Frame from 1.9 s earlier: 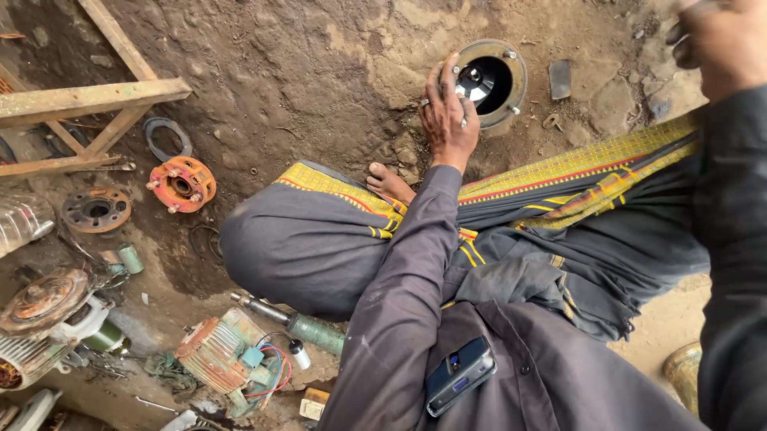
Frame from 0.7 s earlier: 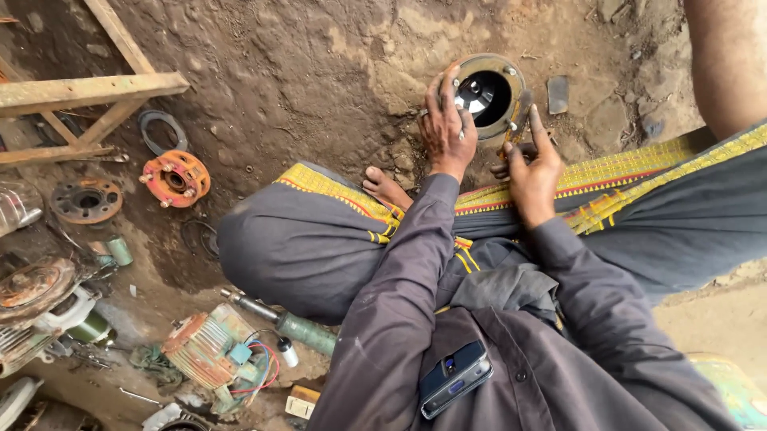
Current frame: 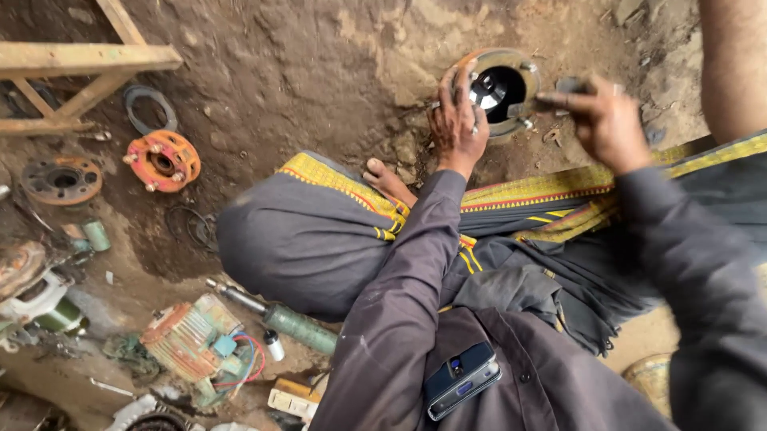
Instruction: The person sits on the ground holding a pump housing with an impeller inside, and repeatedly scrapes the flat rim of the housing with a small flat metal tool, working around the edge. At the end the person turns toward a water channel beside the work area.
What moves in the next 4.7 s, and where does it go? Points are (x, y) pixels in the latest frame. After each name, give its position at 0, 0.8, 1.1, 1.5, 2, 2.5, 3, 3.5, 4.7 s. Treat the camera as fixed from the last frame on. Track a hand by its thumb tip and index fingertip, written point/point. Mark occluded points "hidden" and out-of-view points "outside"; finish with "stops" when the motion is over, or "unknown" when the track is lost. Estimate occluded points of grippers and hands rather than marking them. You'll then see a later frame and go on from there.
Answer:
flat metal scraper tool: (533, 107) (586, 107) (547, 133) (547, 123) (545, 123) (538, 122) (538, 126) (564, 113) (559, 132)
left hand: (472, 106)/(463, 61) (475, 112)/(467, 68) (475, 108)/(468, 64) (475, 107)/(469, 64) (474, 109)/(467, 63) (471, 111)/(465, 64) (472, 109)/(464, 61) (473, 108)/(468, 58) (477, 83)/(481, 45)
right hand: (574, 116)/(540, 99) (595, 118)/(596, 94) (548, 151)/(554, 124) (552, 150)/(546, 123) (551, 147)/(536, 115) (543, 149)/(528, 113) (542, 153)/(533, 115) (551, 143)/(556, 108) (548, 155)/(561, 121)

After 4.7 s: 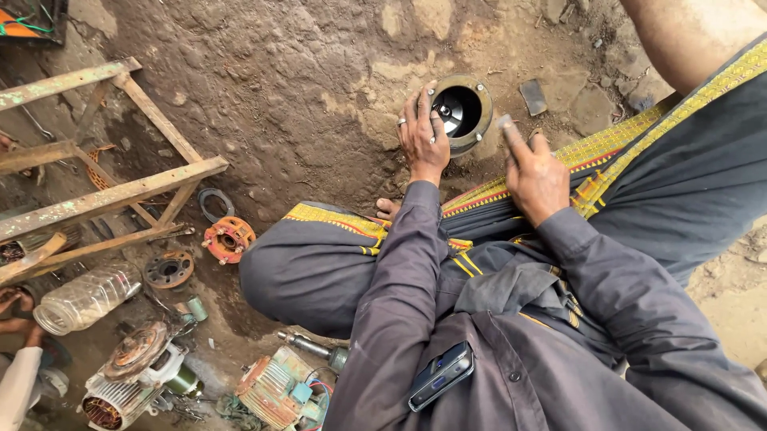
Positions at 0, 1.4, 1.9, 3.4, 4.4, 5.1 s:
flat metal scraper tool: (509, 134) (492, 128) (491, 127) (495, 131) (498, 128) (502, 125)
right hand: (508, 157)/(506, 125) (489, 161)/(486, 123) (488, 156)/(485, 122) (491, 154)/(489, 122) (493, 152)/(491, 119) (495, 149)/(494, 113)

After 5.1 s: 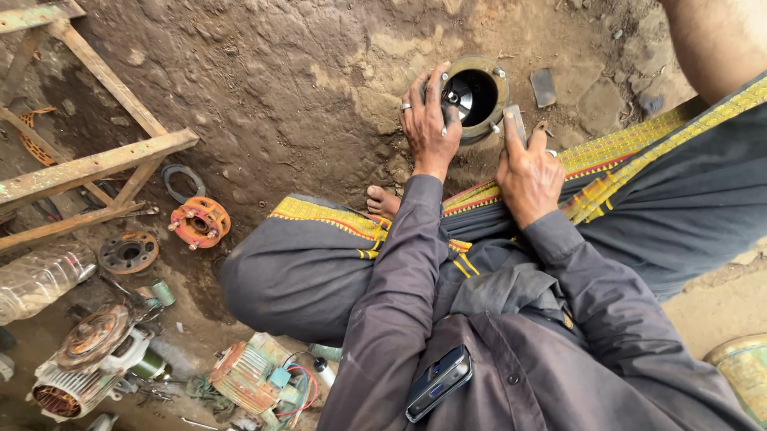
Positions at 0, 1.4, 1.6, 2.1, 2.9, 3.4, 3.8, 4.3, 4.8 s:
right hand: (505, 150)/(509, 111) (503, 159)/(503, 127) (502, 157)/(503, 123) (501, 158)/(501, 122) (506, 151)/(505, 114) (507, 148)/(509, 111) (506, 148)/(508, 110) (502, 151)/(503, 115) (502, 151)/(501, 119)

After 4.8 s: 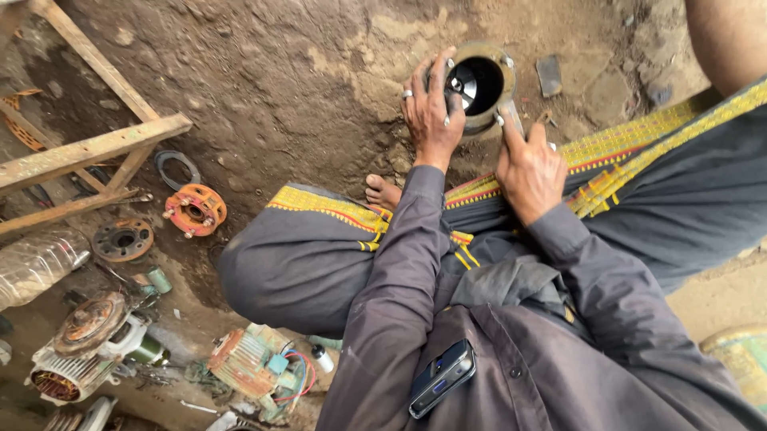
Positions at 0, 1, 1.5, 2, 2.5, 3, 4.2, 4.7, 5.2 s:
flat metal scraper tool: (511, 119) (520, 109) (525, 113) (519, 108) (516, 108) (511, 113) (518, 116) (518, 107) (516, 105)
right hand: (505, 141)/(505, 108) (515, 124)/(525, 91) (518, 116)/(526, 98) (519, 110)/(510, 129) (517, 108)/(512, 129) (514, 109)/(506, 128) (509, 117)/(518, 104) (512, 107)/(518, 98) (508, 107)/(514, 97)

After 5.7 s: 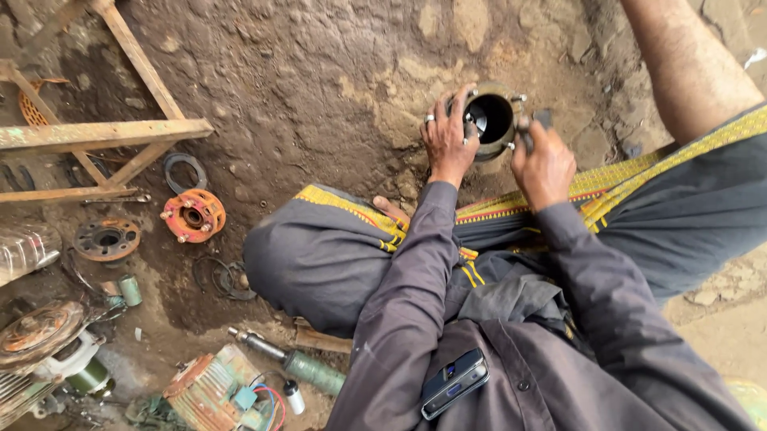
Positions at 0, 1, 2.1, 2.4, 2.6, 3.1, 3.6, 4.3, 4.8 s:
flat metal scraper tool: (525, 134) (535, 151) (531, 145) stops

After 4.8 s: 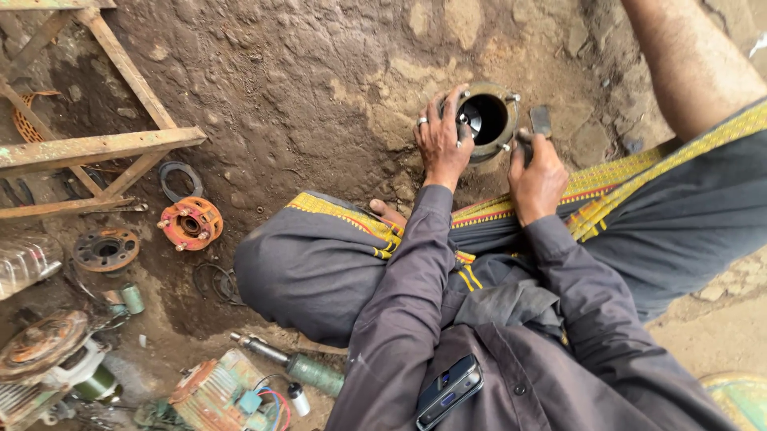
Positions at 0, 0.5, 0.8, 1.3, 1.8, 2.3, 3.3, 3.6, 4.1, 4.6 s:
flat metal scraper tool: (525, 146) (526, 141) (526, 144) (528, 137) (527, 141) (526, 132) (517, 149) (522, 141) (524, 135) (525, 125)
right hand: (518, 142)/(525, 136) (518, 140)/(525, 135) (518, 140)/(525, 133) (519, 138)/(527, 131) (519, 137)/(527, 130) (517, 134)/(523, 132) (513, 157)/(517, 140) (516, 153)/(519, 130) (516, 150)/(519, 128) (518, 144)/(521, 123)

